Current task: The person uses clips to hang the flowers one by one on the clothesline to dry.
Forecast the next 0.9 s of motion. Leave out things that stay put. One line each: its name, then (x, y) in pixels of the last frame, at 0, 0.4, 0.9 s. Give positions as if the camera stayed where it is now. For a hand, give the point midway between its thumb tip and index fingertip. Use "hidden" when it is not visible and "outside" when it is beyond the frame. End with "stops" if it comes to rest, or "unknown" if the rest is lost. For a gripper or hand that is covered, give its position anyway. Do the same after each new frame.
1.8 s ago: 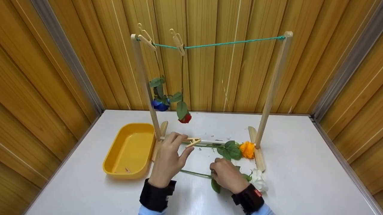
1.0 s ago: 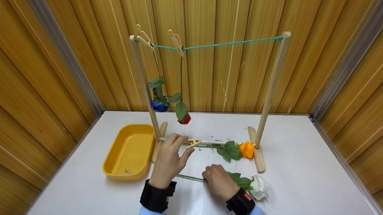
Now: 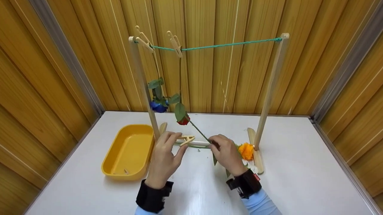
white rose: (220, 152) (221, 149) (220, 143)
beige clothespin: (187, 140) (188, 134) (194, 117)
left hand: (189, 142) (189, 136) (196, 121)
right hand: (212, 145) (215, 137) (217, 128)

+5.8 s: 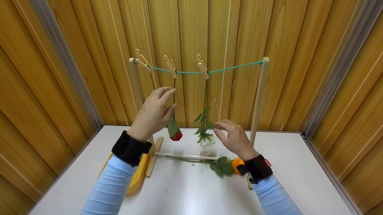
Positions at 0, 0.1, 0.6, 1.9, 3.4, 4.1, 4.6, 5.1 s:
left hand: (179, 99) (179, 105) (180, 131) (190, 166) (132, 171) (131, 181) (133, 172) (149, 153)
right hand: (217, 130) (218, 133) (221, 147) (212, 168) (173, 156) (157, 168) (159, 169) (167, 163)

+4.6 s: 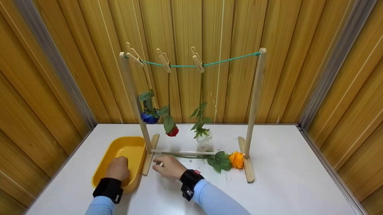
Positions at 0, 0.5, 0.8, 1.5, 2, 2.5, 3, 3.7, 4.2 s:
pale pink clothespin: hidden hidden (157, 146) (183, 158) (193, 162) (194, 164) (194, 166) (196, 161) (192, 161)
left hand: (129, 171) (145, 151) (161, 149) (184, 157) (192, 164) (199, 168) (200, 168) (198, 165) (196, 164)
right hand: (156, 167) (164, 160) (171, 155) (191, 158) (197, 163) (202, 164) (202, 165) (206, 162) (216, 161)

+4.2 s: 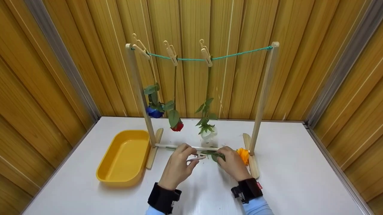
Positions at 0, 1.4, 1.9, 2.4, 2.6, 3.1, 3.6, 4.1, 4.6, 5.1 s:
orange rose: (217, 155) (215, 167) (221, 169) (220, 168) (224, 169) (223, 170) (224, 173) (226, 176) (227, 177) (227, 167)
right hand: (220, 157) (221, 168) (232, 169) (218, 168) (210, 173) (206, 179) (208, 180) (207, 181) (208, 175) (208, 157)

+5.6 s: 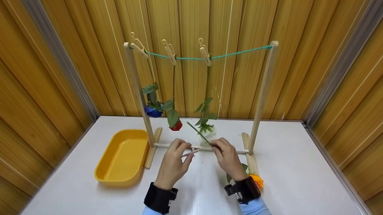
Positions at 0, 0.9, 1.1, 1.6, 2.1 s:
orange rose: (227, 161) (231, 151) (232, 148) (232, 142) (233, 133)
pale pink clothespin: (191, 151) (195, 149) (198, 143) (205, 130) (214, 105)
left hand: (196, 153) (200, 151) (202, 145) (211, 132) (220, 108)
right hand: (214, 147) (226, 133) (228, 131) (232, 126) (236, 121)

